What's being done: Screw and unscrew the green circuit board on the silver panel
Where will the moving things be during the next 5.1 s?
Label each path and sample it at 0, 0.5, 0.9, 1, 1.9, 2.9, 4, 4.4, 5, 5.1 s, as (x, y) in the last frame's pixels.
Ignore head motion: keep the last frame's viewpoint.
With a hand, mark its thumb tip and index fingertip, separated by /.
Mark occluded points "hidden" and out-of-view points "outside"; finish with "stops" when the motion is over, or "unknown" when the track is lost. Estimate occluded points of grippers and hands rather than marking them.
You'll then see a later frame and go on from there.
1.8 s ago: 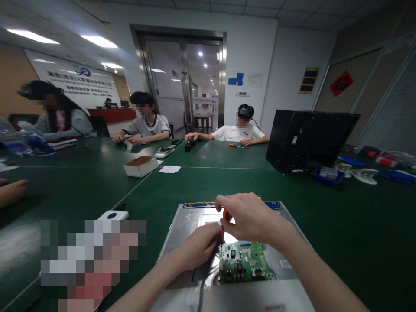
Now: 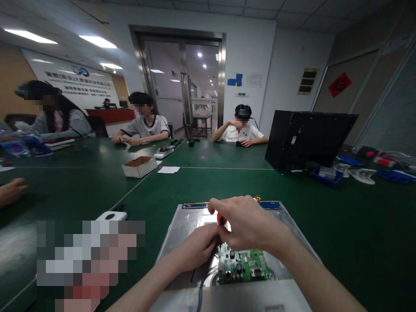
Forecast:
right hand: (218, 228)/(212, 214) (224, 221)/(220, 213) (218, 218)/(222, 210) (221, 218)/(221, 210) (216, 222)/(223, 214) (215, 224)/(222, 215) (215, 221)/(222, 214) (214, 223)/(220, 213) (215, 220)/(220, 212) (219, 218)/(220, 211)

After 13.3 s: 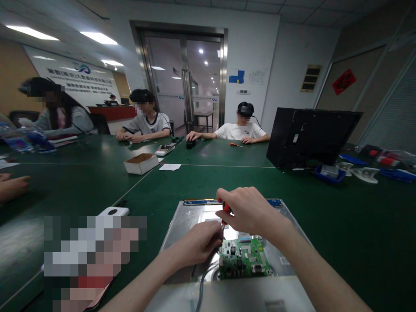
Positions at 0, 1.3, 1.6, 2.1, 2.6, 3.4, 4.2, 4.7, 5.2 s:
red and black screwdriver: (226, 212) (233, 204) (234, 205) (242, 208) (239, 209) (238, 216) (237, 223) (232, 234) (227, 241)
left hand: (216, 242)/(219, 242) (215, 229)/(217, 232) (213, 230)/(214, 233) (202, 251)/(208, 253) (214, 270)/(219, 277) (213, 288)/(226, 281) (220, 279)/(223, 286) (221, 274)/(220, 258) (217, 279)/(223, 269)
right hand: (220, 213)/(222, 206) (226, 202)/(230, 198) (229, 203)/(231, 199) (237, 208)/(237, 202) (233, 209)/(234, 204) (230, 221)/(228, 213) (229, 231)/(225, 221) (226, 243)/(218, 231) (224, 251)/(226, 245)

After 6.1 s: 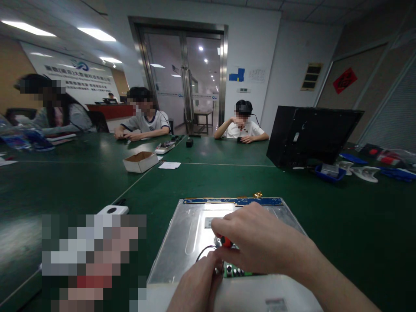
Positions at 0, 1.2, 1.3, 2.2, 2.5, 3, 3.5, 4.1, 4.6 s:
left hand: (216, 276)/(221, 276) (219, 279)/(224, 274) (219, 278)/(224, 275) (221, 277)/(228, 270) (220, 278)/(226, 271) (220, 277)/(226, 272) (221, 276)/(226, 276) (220, 279)/(226, 275) (222, 279)/(228, 271)

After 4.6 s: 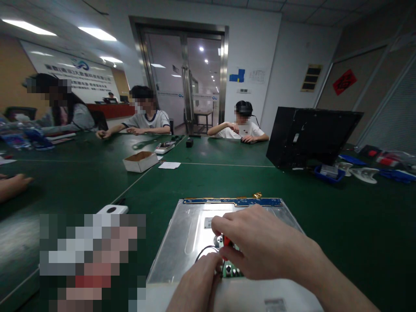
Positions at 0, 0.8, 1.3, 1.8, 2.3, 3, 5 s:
right hand: (226, 251)/(224, 245) (225, 249)/(224, 245) (229, 259)/(223, 247) (221, 257)/(221, 245) (222, 249)/(222, 241) (221, 255)/(221, 242) (224, 242)/(226, 240)

